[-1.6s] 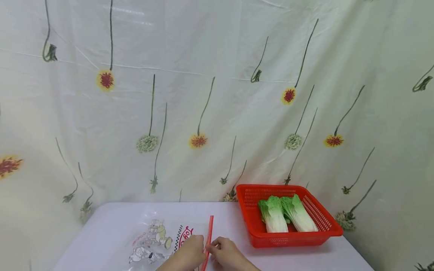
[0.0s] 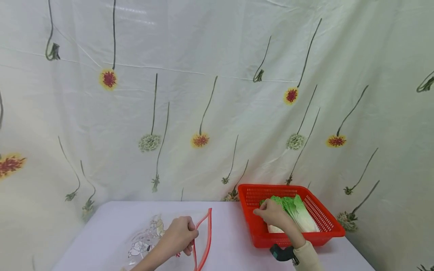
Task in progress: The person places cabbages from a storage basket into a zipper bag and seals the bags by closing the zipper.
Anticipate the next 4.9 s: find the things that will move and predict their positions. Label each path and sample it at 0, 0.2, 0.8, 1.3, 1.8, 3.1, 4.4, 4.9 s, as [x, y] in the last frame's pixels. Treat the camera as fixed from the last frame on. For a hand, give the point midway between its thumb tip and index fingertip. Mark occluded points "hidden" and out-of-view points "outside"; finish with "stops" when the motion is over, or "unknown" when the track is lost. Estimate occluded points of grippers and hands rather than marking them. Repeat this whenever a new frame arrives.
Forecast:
clear printed zipper bag with red seal: [166, 244] [166, 244] [167, 245] [166, 245] [165, 242] [164, 237] [160, 241] [175, 240]
green and white cabbage: [275, 216] [275, 216] [275, 215] [273, 214] [268, 201] [208, 222] [204, 238] [208, 245]
left hand: [188, 234] [188, 235] [189, 237] [188, 236] [186, 229] [186, 219] [185, 215] [190, 224]
right hand: [249, 215] [263, 213] [270, 216] [268, 217] [261, 204] [202, 220] [194, 242] [197, 238]

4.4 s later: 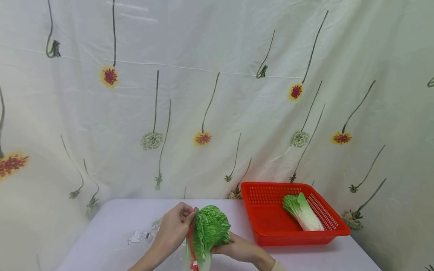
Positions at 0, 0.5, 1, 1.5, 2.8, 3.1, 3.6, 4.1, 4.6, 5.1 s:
clear printed zipper bag with red seal: [163, 241] [178, 239] [180, 241] [184, 240] [196, 235] [207, 223] [202, 217] [172, 222] [183, 242] [183, 242]
green and white cabbage: [207, 237] [212, 245] [215, 247] [209, 248] [201, 241] [207, 236] [204, 232] [166, 235] [171, 246] [180, 249]
left hand: [187, 214] [193, 223] [201, 225] [197, 222] [165, 250] [164, 207] [159, 193] [146, 210] [197, 240] [217, 241]
right hand: [197, 241] [200, 237] [201, 233] [208, 242] [227, 207] [234, 193] [227, 186] [203, 194] [208, 203] [212, 209]

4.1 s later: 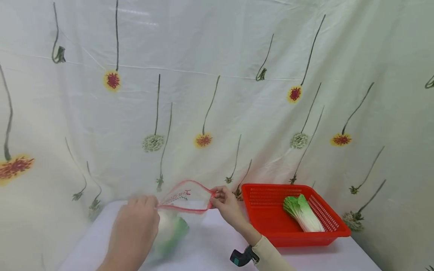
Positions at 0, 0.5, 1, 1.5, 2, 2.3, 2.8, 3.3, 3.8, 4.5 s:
clear printed zipper bag with red seal: [173, 221] [184, 242] [184, 242] [185, 243] [184, 242] [185, 242] [184, 243] [183, 242] stops
green and white cabbage: [166, 232] [171, 243] [180, 246] stops
green and white cabbage: [304, 215] [304, 215] [304, 215] [304, 215] [304, 215] [303, 212] [302, 214] [298, 208] [282, 190] [231, 216]
left hand: [148, 209] [197, 240] [218, 241] [202, 236] [199, 238] [198, 241] [195, 242] [195, 237] [195, 230] [195, 224]
right hand: [203, 194] [209, 204] [212, 210] [224, 210] [272, 206] [288, 205] [293, 214] [288, 207] [275, 190] [225, 216]

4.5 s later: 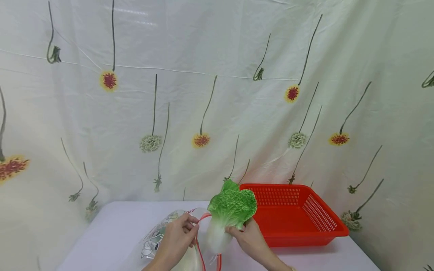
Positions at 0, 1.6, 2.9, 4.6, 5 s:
clear printed zipper bag with red seal: [178, 242] [161, 246] [184, 243] [198, 238] [203, 222]
green and white cabbage: [182, 250] [182, 250] [182, 250] [190, 238] [187, 235]
green and white cabbage: [227, 217] [206, 254] hidden [214, 239] [212, 217]
left hand: [192, 224] [191, 223] [201, 238] [178, 260] [161, 208]
right hand: [222, 217] [198, 247] unknown

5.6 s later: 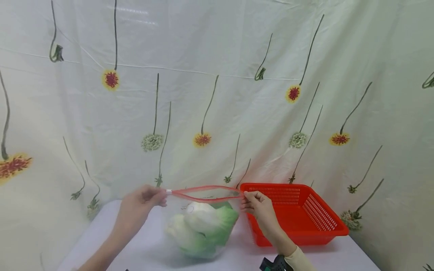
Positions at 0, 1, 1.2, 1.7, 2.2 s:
clear printed zipper bag with red seal: [203, 224] [189, 238] [188, 238] [184, 231] hidden
green and white cabbage: [191, 238] [175, 248] [174, 248] [169, 244] hidden
green and white cabbage: [212, 219] [201, 230] [201, 231] [196, 226] hidden
left hand: [159, 192] [181, 208] [180, 209] [145, 191] unknown
right hand: [234, 194] [186, 207] [184, 210] [205, 204] unknown

